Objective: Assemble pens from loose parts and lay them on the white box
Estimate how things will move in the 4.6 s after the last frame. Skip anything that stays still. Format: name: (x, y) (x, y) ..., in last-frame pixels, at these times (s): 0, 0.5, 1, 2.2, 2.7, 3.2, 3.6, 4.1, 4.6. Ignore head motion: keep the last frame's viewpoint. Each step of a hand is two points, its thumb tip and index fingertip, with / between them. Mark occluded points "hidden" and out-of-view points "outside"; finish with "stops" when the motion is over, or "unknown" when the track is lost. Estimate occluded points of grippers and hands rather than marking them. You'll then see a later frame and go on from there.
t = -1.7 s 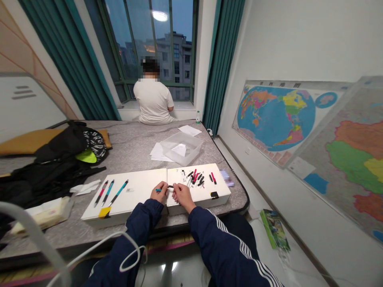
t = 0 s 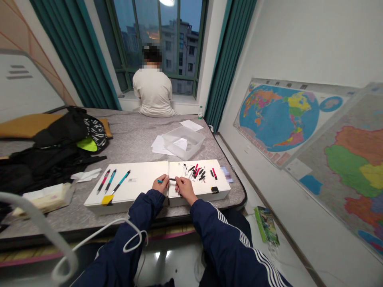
right hand: (176, 177)/(176, 186) (178, 176)/(176, 185) (177, 177)/(178, 182) (204, 171)/(202, 170) (206, 172)/(204, 172) (208, 174)/(206, 173) (209, 173)/(206, 174) (210, 174)/(208, 175) (210, 171)/(207, 171)

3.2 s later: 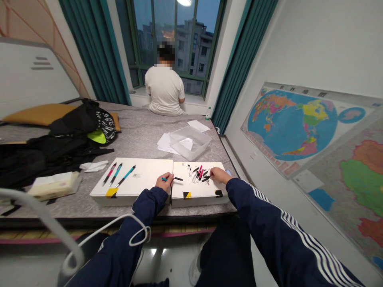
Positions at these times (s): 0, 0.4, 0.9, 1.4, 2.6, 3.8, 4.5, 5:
teal and black pen: (171, 179) (171, 179) (171, 179) (171, 179) (170, 177) (174, 180) (178, 182) (178, 181)
left hand: (174, 175)/(172, 183) (174, 175)/(172, 183) (174, 174)/(172, 182) (174, 175)/(172, 184) (172, 173)/(172, 182) (177, 178)/(177, 180) (180, 182)/(181, 181) (180, 182)/(180, 180)
right hand: (212, 177)/(211, 176) (213, 176)/(210, 177) (215, 177)/(213, 178) (215, 174)/(212, 174) (184, 179)/(184, 180) (185, 180)/(185, 179) (186, 179)/(186, 179) (188, 178)/(188, 177)

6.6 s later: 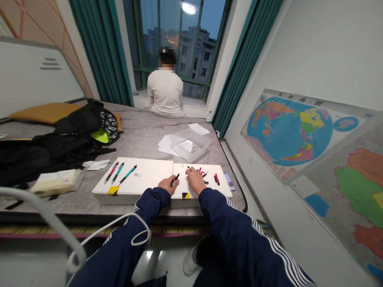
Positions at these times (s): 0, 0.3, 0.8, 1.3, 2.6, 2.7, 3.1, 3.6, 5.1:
thin pen refill: hidden hidden hidden (185, 162) (180, 169) (180, 170) (179, 174) hidden hidden
left hand: (178, 180)/(177, 181) (178, 180)/(177, 181) (178, 180)/(176, 181) (178, 180)/(178, 180) (178, 180)/(178, 178) (178, 180)/(178, 178) (178, 180)/(178, 177) (173, 177)/(171, 168) (173, 175)/(168, 170)
right hand: (188, 176)/(186, 175) (185, 176)/(185, 177) (186, 178)/(187, 180) (185, 161)/(186, 161) (182, 172)/(183, 166) (182, 174)/(182, 169) (179, 173)/(178, 173) (182, 176)/(181, 178) (179, 182)/(180, 181)

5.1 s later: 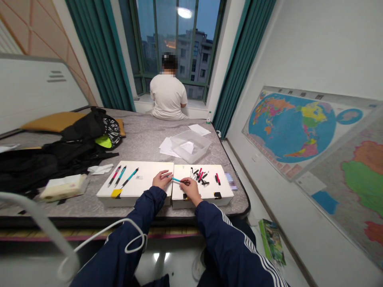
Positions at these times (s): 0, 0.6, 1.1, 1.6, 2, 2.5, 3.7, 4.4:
teal and black pen: (178, 181) (178, 179) (177, 179) (177, 180) (178, 181) (176, 180) (173, 181) (169, 174)
left hand: (173, 176)/(169, 172) (172, 175)/(169, 173) (171, 175)/(169, 172) (171, 174)/(169, 173) (171, 174)/(170, 173) (172, 174)/(169, 177) (171, 174)/(168, 176) (167, 171)/(164, 174)

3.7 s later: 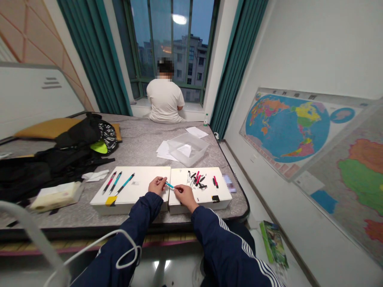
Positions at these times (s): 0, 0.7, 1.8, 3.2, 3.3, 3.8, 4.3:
teal and black pen: (170, 186) (165, 179) (166, 177) (173, 185) stops
right hand: (176, 190)/(174, 188) (177, 187)/(178, 186) (196, 177)/(192, 189) (178, 183)/(176, 187) (177, 183)/(176, 187) (177, 182)/(177, 187) (181, 179)/(180, 186)

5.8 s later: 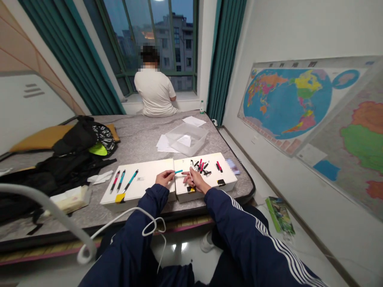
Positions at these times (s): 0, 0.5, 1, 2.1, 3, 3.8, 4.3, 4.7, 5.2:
teal and black pen: (177, 172) (181, 175) (179, 177) (186, 181) (183, 178) (186, 181) (182, 177) (189, 171) (185, 166)
left hand: (175, 174)/(174, 172) (178, 176)/(178, 175) (177, 176)/(178, 175) (183, 178)/(181, 178) (179, 177)/(178, 178) (181, 178)/(181, 176) (177, 180)/(177, 182) (178, 174)/(178, 176) (181, 177)/(182, 181)
right hand: (190, 168)/(181, 175) (186, 168)/(181, 182) (181, 172)/(182, 184) (181, 171)/(181, 183) (180, 171)/(182, 186) (182, 169)/(181, 185) (181, 171)/(182, 185) (188, 165)/(185, 171) (185, 162)/(183, 164)

